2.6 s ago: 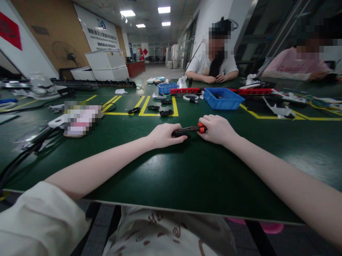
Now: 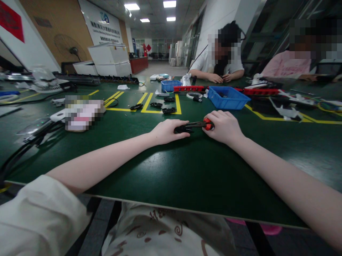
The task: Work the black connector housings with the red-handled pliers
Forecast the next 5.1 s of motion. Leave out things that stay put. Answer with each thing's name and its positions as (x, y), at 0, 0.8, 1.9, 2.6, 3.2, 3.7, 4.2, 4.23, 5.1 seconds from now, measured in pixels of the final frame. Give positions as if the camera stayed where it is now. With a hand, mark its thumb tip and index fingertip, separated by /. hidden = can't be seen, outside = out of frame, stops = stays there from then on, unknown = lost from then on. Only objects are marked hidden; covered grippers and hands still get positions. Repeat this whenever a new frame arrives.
left hand: (188, 135)/(189, 123) (188, 134)/(191, 123) (190, 140)/(178, 135) (189, 139)/(179, 134) (190, 141)/(178, 134) (192, 139)/(177, 136) (191, 140)/(178, 137) stops
right hand: (204, 126)/(204, 122) (203, 128)/(204, 125) (204, 129)/(204, 125) (200, 134)/(204, 132) (200, 133)/(204, 132) (200, 133)/(203, 131) (200, 133)/(202, 130) (200, 133)/(202, 130) (202, 132)/(205, 130)

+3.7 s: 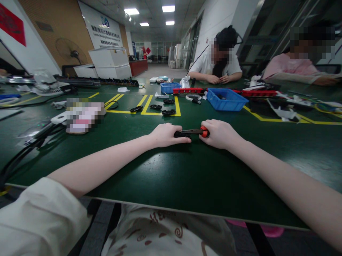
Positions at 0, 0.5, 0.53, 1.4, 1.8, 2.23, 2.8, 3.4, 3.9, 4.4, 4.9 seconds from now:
right hand: (200, 135)/(202, 132) (200, 134)/(201, 131) (200, 134)/(201, 131) (201, 133)/(205, 131) (202, 129)/(205, 126) (197, 132)/(206, 127) (198, 132)/(205, 129) (198, 132)/(205, 129) (196, 132)/(205, 131) (198, 128)/(203, 130) (200, 126)/(206, 130)

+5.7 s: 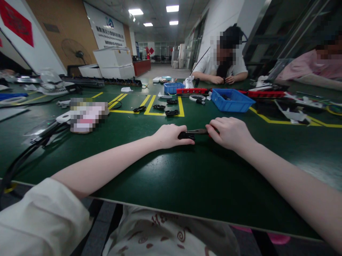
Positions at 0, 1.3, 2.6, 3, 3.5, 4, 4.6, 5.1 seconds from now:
right hand: (207, 126)/(211, 130) (209, 125)/(212, 131) (205, 137)/(211, 135) (206, 136)/(210, 135) (207, 136)/(210, 134) (206, 137)/(211, 135) (208, 136)/(213, 134) (209, 135)/(214, 133)

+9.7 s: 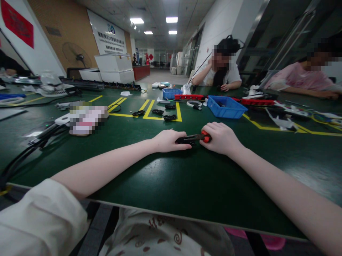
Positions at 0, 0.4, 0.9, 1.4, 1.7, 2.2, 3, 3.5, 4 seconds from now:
red-handled pliers: (204, 137) (210, 133) (209, 134) (207, 135) (206, 135) (206, 136) (204, 138) stops
left hand: (191, 147)/(183, 143) (190, 146)/(193, 136) (189, 145)/(193, 133) (189, 146)/(192, 137) (190, 146)/(190, 139) (190, 144)/(187, 142) (189, 145)/(186, 141) (186, 140)/(185, 138) (184, 138)/(182, 140)
right hand: (201, 139)/(203, 136) (205, 134)/(207, 131) (201, 137)/(207, 133) (198, 139)/(207, 136) (198, 138)/(206, 135) (196, 139)/(206, 138) stops

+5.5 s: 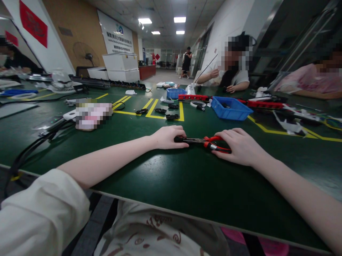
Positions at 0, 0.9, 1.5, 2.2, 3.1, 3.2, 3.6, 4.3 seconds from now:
left hand: (187, 145)/(185, 141) (186, 144)/(187, 137) (186, 143)/(188, 137) (184, 142)/(189, 136) stops

